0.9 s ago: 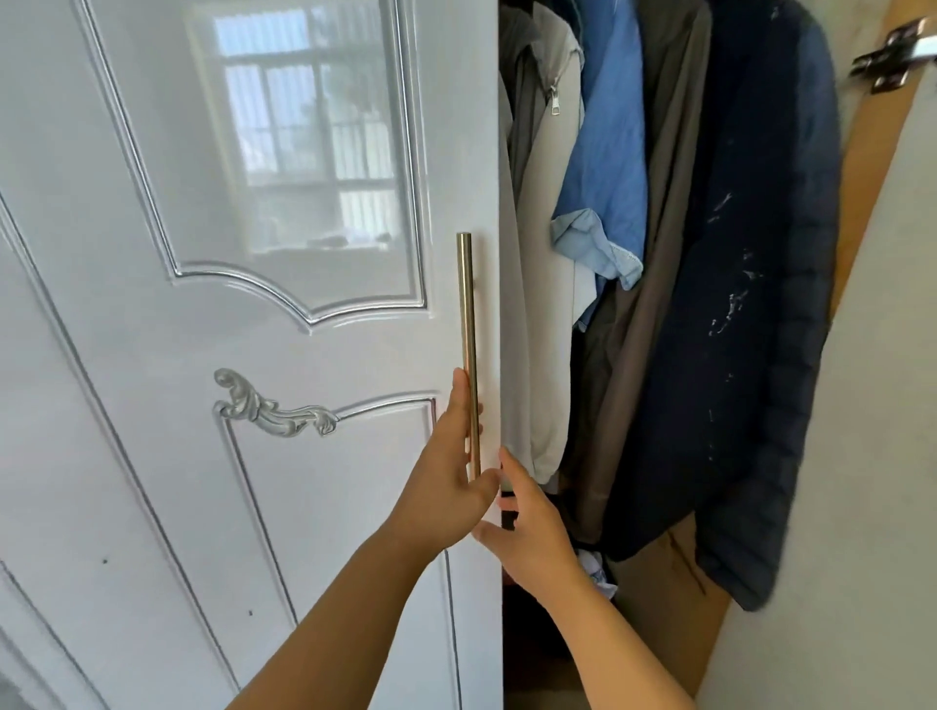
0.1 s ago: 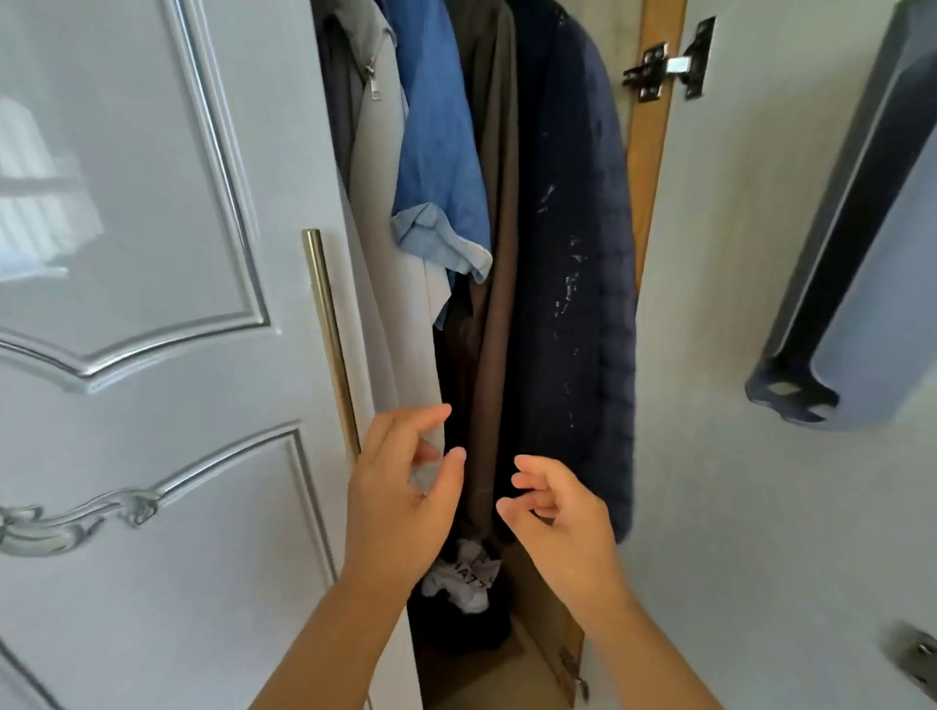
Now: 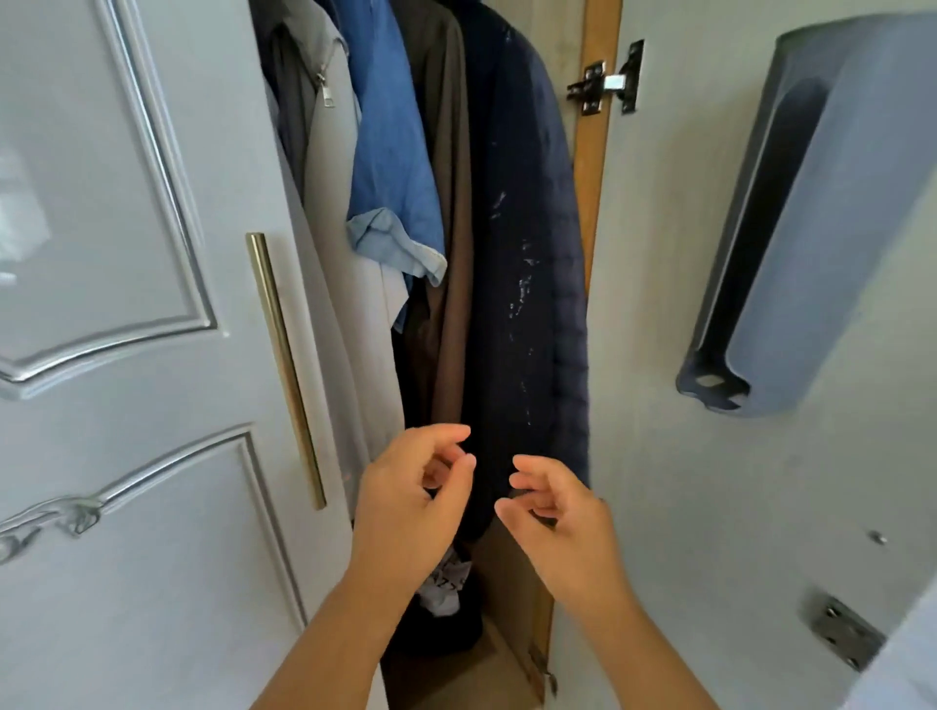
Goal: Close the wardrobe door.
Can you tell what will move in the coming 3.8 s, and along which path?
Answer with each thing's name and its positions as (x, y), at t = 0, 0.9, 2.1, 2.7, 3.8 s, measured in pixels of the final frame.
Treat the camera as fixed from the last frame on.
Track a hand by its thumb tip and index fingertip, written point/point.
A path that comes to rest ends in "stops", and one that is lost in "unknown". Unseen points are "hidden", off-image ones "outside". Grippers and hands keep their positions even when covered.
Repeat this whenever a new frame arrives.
white wardrobe door with gold handle: (103, 403) (103, 403) (103, 403) (103, 403) outside
white wardrobe door with gold handle and keyhole: (747, 395) outside (513, 323) (401, 310) (436, 298)
left hand: (470, 457)/(477, 428) outside (381, 403)/(355, 363) (288, 443)/(277, 407) (327, 435)/(321, 394)
right hand: (496, 501)/(506, 456) (919, 593)/outside (428, 516)/(434, 447) (372, 455)/(379, 427) (367, 410)/(358, 404)

